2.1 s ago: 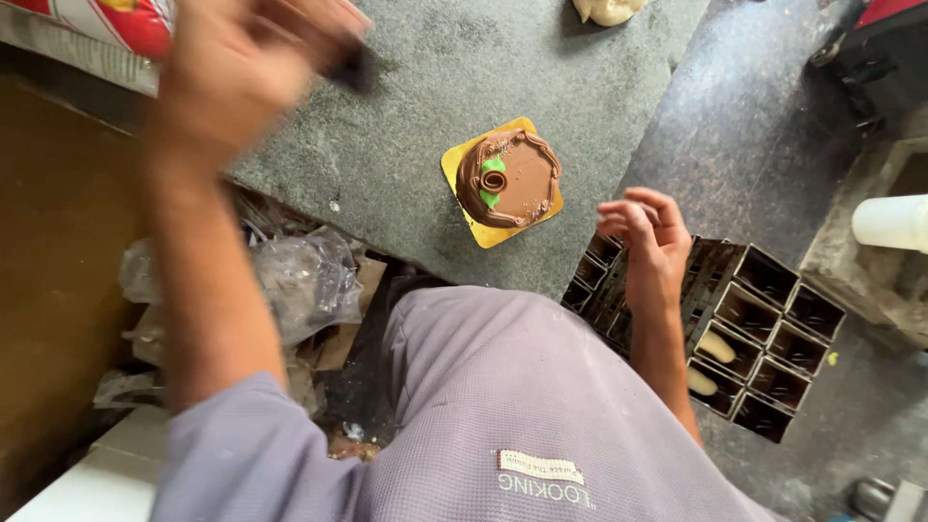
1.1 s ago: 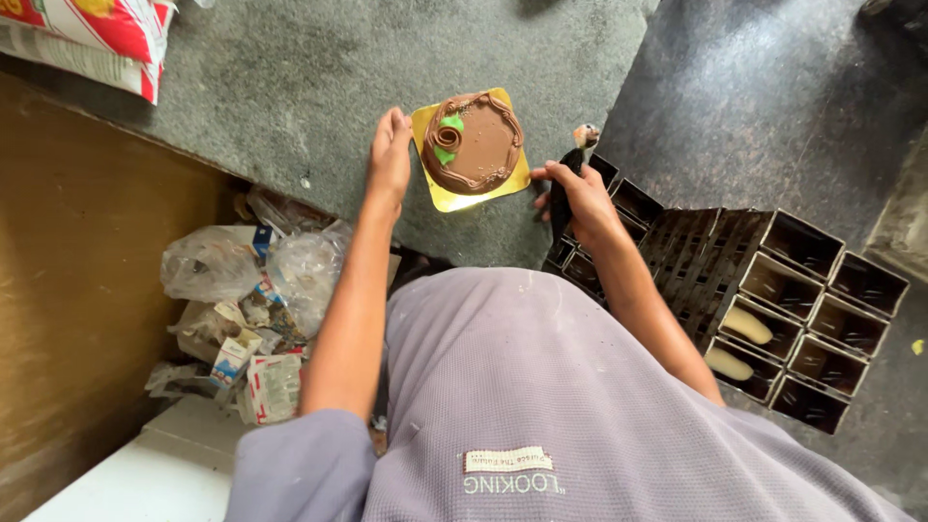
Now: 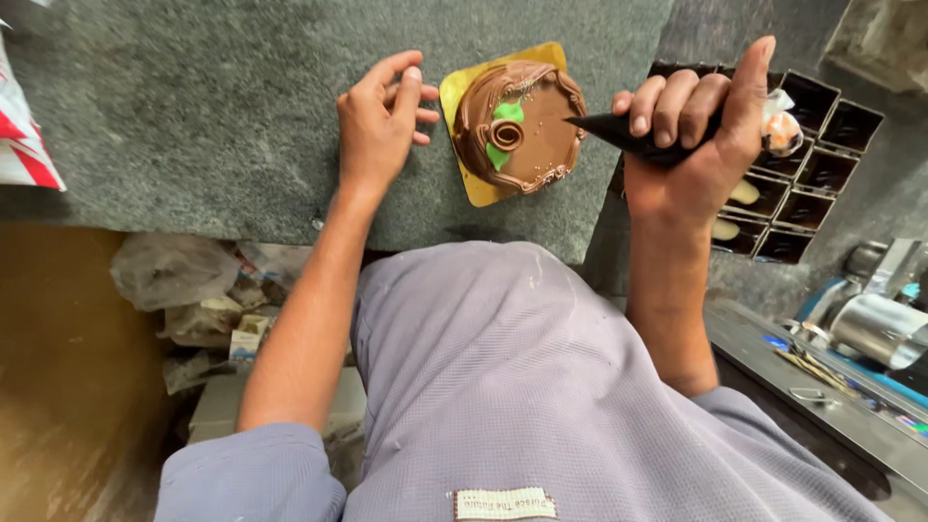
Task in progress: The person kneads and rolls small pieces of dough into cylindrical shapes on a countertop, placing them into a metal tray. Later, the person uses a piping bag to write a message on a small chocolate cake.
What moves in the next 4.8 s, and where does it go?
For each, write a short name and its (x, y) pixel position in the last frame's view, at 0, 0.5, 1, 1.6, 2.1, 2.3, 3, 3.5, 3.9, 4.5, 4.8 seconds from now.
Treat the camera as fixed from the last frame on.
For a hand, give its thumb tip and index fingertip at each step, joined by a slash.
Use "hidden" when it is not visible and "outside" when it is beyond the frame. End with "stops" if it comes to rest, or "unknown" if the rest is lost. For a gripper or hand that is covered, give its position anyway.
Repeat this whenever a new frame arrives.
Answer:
black piping bag: (670, 129) (641, 127) (628, 118) (612, 137) (627, 109) (624, 115) (625, 123) (625, 121) (626, 128) (631, 122) (634, 127)
right hand: (791, 65)/(701, 158) (712, 61)/(653, 157) (684, 52)/(641, 148) (653, 72)/(628, 166) (674, 37)/(644, 139) (659, 48)/(637, 147) (660, 57)/(639, 153) (659, 56)/(637, 152) (656, 62)/(639, 154) (664, 54)/(644, 150) (664, 58)/(646, 153)

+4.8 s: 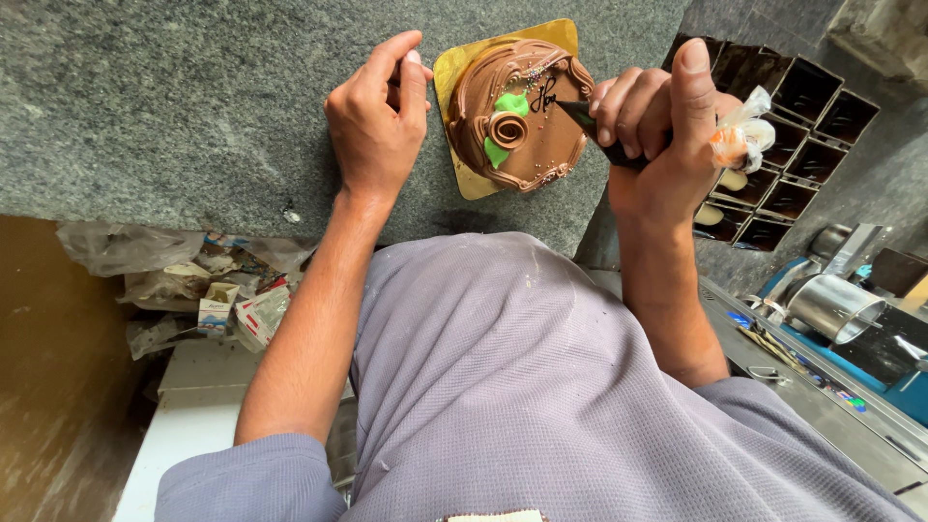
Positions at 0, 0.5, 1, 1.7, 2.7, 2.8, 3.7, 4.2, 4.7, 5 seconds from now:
black piping bag: (657, 135) (661, 124) (662, 131) (669, 126) (676, 120) (675, 124) (672, 139) (675, 142) (656, 141) (659, 138)
right hand: (706, 61)/(664, 163) (713, 53)/(669, 156) (718, 60)/(670, 162) (719, 55)/(676, 157) (728, 47)/(683, 152) (725, 53)/(682, 154) (722, 71)/(679, 167) (738, 83)/(679, 174) (696, 74)/(662, 166) (703, 71)/(666, 164)

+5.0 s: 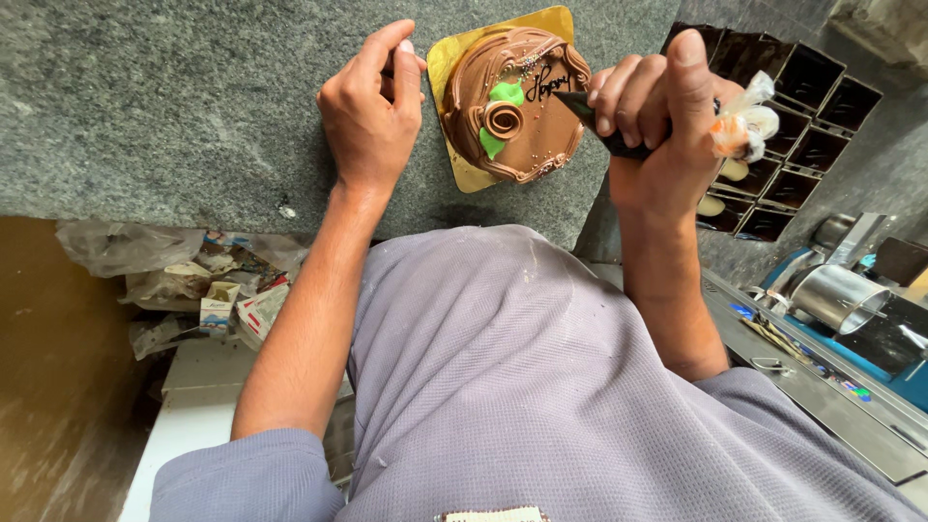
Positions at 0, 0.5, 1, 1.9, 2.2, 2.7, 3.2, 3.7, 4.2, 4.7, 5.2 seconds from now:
black piping bag: (657, 123) (666, 119) (678, 134) (631, 161) (623, 156) (648, 154) (637, 163) (638, 161) (645, 154) stops
right hand: (700, 52)/(664, 150) (712, 48)/(671, 148) (730, 70)/(675, 166) (663, 98)/(630, 185) (658, 88)/(627, 178) (692, 94)/(656, 181) (670, 97)/(638, 186) (665, 96)/(638, 186) (672, 87)/(640, 178) (675, 89)/(644, 179) (684, 86)/(649, 176)

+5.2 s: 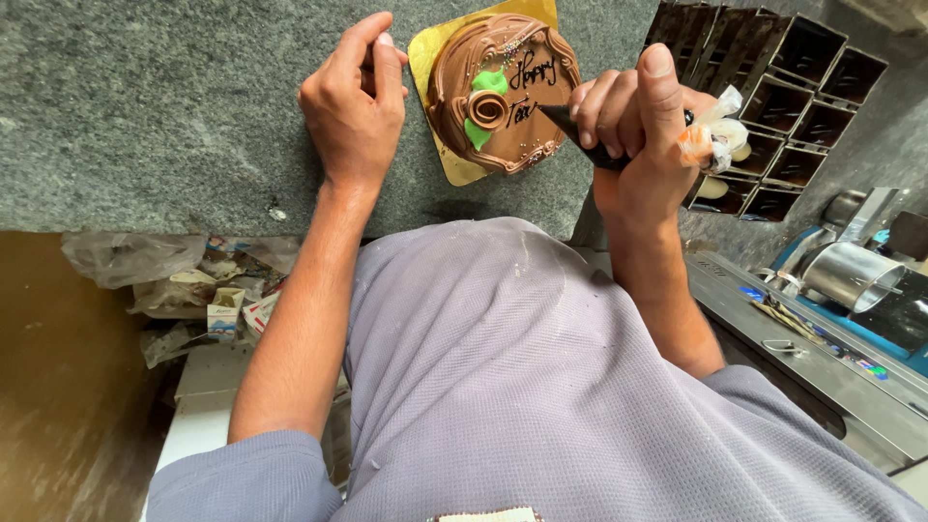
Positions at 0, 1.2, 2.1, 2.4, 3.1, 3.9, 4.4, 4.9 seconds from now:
black piping bag: (637, 135) (643, 146) (653, 135) (669, 124) (675, 127) (673, 125) (681, 159) (607, 180)
right hand: (665, 62)/(637, 158) (672, 74)/(646, 167) (685, 60)/(654, 155) (705, 47)/(666, 145) (710, 51)/(674, 145) (704, 51)/(671, 145) (727, 101)/(680, 185) (628, 121)/(613, 198)

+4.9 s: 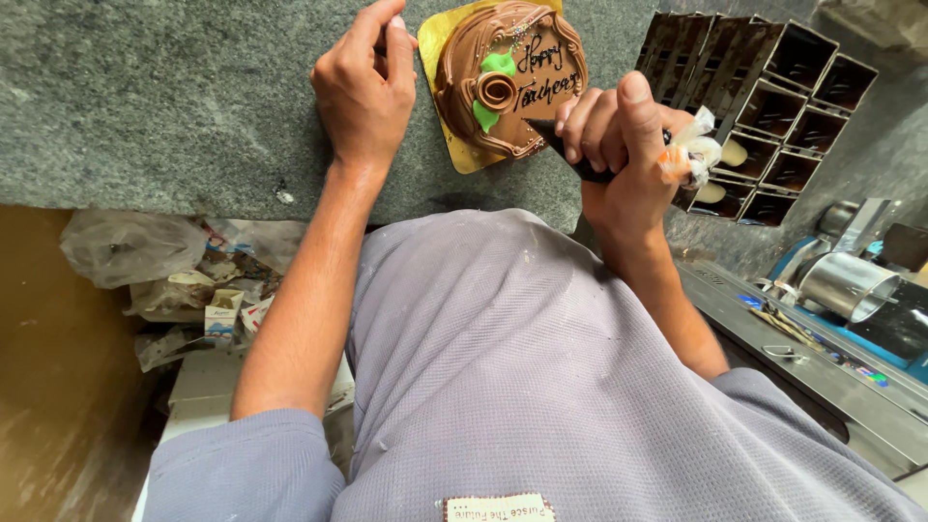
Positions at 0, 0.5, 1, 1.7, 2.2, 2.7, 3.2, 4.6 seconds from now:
black piping bag: (616, 151) (603, 155) (603, 165) (633, 148) (635, 142) (642, 138) (644, 136) (615, 148)
right hand: (638, 88)/(621, 172) (622, 88)/(608, 167) (621, 104)/(608, 182) (658, 76)/(636, 165) (661, 73)/(637, 161) (665, 65)/(642, 155) (669, 66)/(643, 153) (638, 81)/(622, 168)

